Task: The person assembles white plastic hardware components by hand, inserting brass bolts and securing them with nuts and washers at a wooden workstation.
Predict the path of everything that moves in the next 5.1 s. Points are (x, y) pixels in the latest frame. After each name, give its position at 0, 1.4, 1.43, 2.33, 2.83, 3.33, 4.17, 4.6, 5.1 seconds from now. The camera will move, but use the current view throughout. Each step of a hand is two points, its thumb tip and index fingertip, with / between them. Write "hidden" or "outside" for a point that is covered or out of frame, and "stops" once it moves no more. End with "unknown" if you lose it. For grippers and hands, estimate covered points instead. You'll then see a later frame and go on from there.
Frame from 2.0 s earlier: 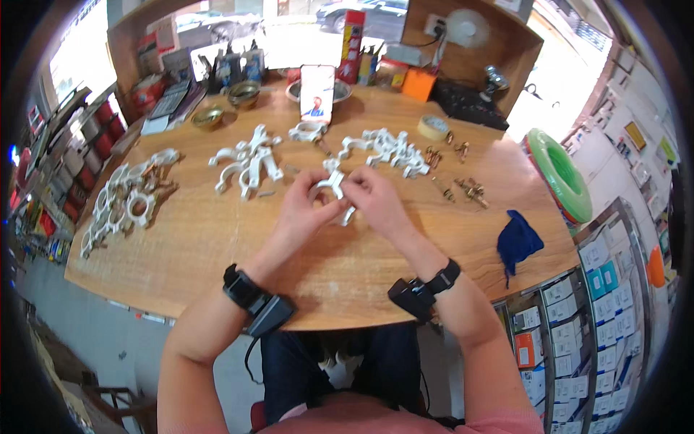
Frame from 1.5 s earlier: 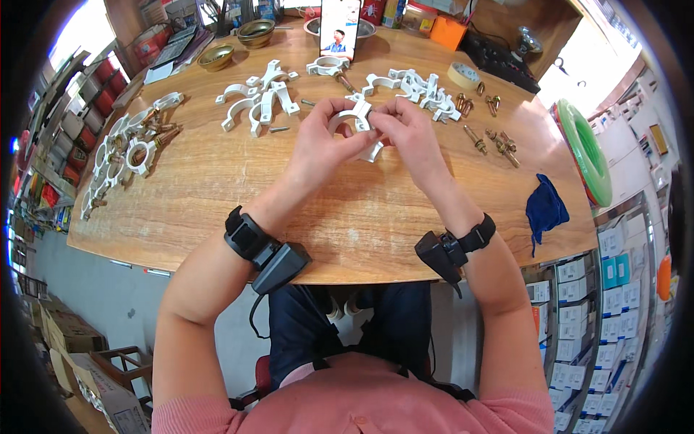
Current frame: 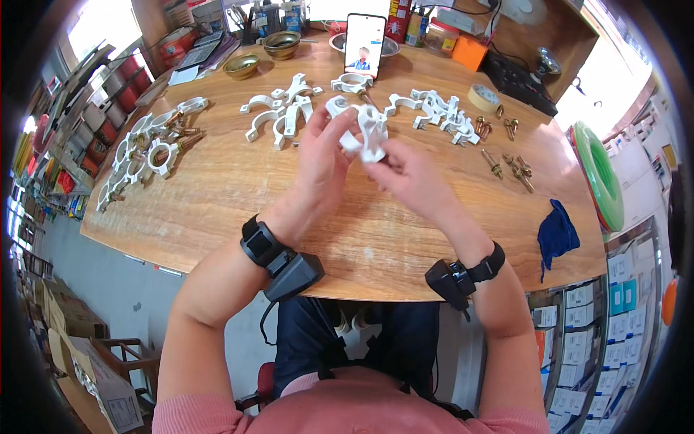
white plastic pipe clamp: (367, 132) (366, 143) (371, 145) (365, 146) (370, 154) (380, 150) hidden hidden (378, 156)
small silver screw: hidden (396, 147) (396, 147) hidden hidden (385, 121) hidden hidden hidden
left hand: (350, 112)/(344, 107) (355, 111)/(369, 117) (359, 115)/(372, 121) (347, 114)/(349, 134) (356, 121)/(367, 140) (373, 136)/(387, 132) (391, 119)/(396, 123) (385, 135)/(384, 133) (374, 122)/(389, 128)
right hand: (368, 170)/(373, 165) (414, 134)/(410, 130) (411, 137)/(407, 133) (396, 140)/(396, 137) (391, 147)/(388, 142) (392, 127)/(396, 117) (403, 112)/(399, 99) (368, 134)/(358, 113) (390, 123)/(388, 121)

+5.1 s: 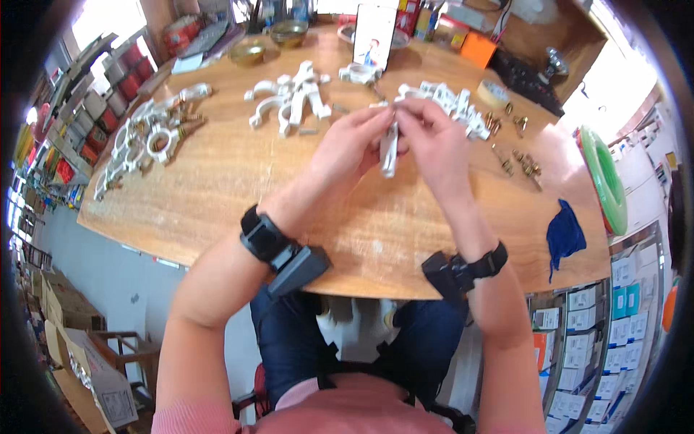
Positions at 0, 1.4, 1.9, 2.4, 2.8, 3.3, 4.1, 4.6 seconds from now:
white plastic pipe clamp: (389, 146) (372, 162) (370, 160) (372, 165) stops
small silver nut: hidden (416, 154) (397, 125) (391, 133) (391, 136) stops
left hand: (386, 110)/(401, 118) (378, 121)/(386, 137) (381, 120)/(385, 133) (381, 125)/(395, 136) (380, 126)/(393, 138) (380, 130)/(395, 141) stops
right hand: (403, 112)/(400, 110) (421, 156)/(419, 150) (404, 130)/(404, 122) (399, 139)/(397, 128) (401, 139)/(398, 130) (394, 145)/(399, 135) (399, 144)/(400, 136) (400, 144)/(401, 137)

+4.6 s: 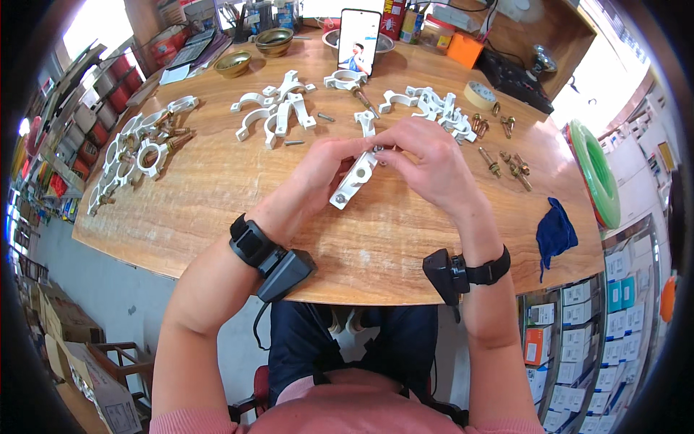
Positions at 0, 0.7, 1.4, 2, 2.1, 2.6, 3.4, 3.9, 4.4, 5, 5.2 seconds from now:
left hand: (366, 141)/(376, 150) (369, 140)/(377, 152) (367, 139)/(374, 152) (363, 128)/(371, 141) (364, 128)/(371, 141) (365, 132)/(368, 147) (363, 134)/(368, 148) (357, 129)/(369, 140) stops
right hand: (383, 153)/(384, 145) (382, 156)/(387, 145) (384, 148)/(392, 140) (398, 143)/(387, 135) (400, 143)/(389, 135) (406, 145)/(391, 138) (384, 150)/(385, 144) (391, 147)/(384, 139) (395, 148)/(384, 137) stops

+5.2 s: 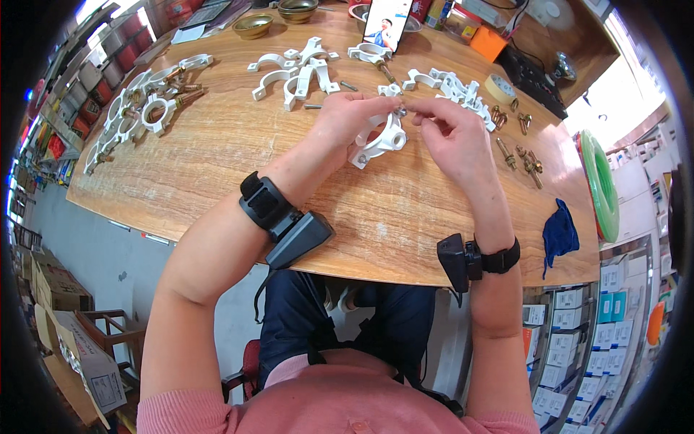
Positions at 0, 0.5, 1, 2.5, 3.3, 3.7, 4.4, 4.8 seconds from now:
white plastic pipe clamp: (378, 138) (381, 139) (384, 137) (393, 110) (391, 113) (342, 96) (403, 150) (391, 164)
brass anchor bolt: (505, 153) (505, 153) (505, 153) (505, 153) (505, 153) (505, 153) (508, 148) (491, 91)
left hand: (393, 101)/(395, 110) (395, 101)/(391, 113) (401, 100)/(390, 112) (410, 127)/(396, 98) (410, 131)/(397, 103) (330, 69)/(362, 80) (412, 125)/(421, 126) (409, 98)/(420, 130)
right hand: (426, 123)/(416, 111) (429, 123)/(416, 115) (428, 122)/(414, 114) (416, 108)/(417, 114) (418, 105)/(416, 119) (427, 106)/(426, 107) (502, 153)/(509, 155) (481, 97)/(481, 102)

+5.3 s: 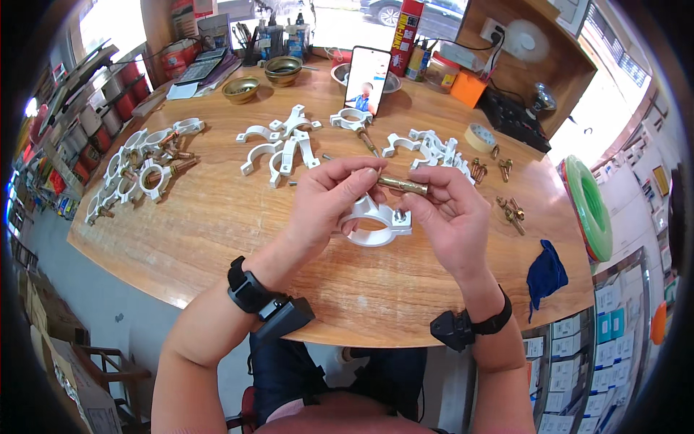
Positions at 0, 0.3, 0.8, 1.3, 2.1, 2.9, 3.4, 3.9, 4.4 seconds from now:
white plastic pipe clamp: (372, 222) (367, 224) (351, 187) (356, 193) (383, 197) (382, 196) (353, 170) (326, 156) (322, 161)
brass anchor bolt: (399, 184) (388, 186) (428, 144) (423, 159) (418, 185) (396, 202) (412, 172) (388, 177) (377, 183)
left hand: (369, 175)/(385, 169) (362, 174)/(376, 168) (324, 140)/(352, 148) (352, 160)/(360, 154) (389, 206)/(358, 158) (381, 178)/(391, 195) (361, 161)/(373, 172) (352, 164)/(359, 160) (352, 167)/(354, 172)
right hand: (408, 195)/(412, 177) (403, 198)/(409, 180) (447, 159)/(443, 146) (451, 164)/(439, 153) (442, 180)/(428, 181) (427, 190)/(411, 184) (435, 177)/(431, 161) (410, 184)/(410, 169) (405, 181)/(402, 176)

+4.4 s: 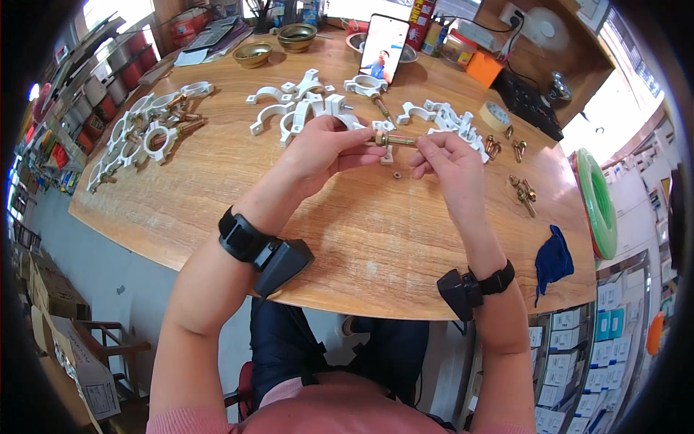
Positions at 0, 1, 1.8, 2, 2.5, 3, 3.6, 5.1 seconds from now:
left hand: (370, 124)/(371, 130) (362, 124)/(362, 123) (367, 130)/(365, 132) (368, 130)/(366, 134) (370, 132)/(364, 140) (369, 130)/(361, 139) (367, 136)/(358, 146) (364, 130)/(362, 130)
right hand: (423, 142)/(420, 138) (407, 148)/(406, 144) (417, 144)/(411, 147) (416, 146)/(409, 152) (417, 142)/(410, 146) (412, 146)/(409, 148) (413, 149)/(407, 154) (408, 152)/(405, 165)

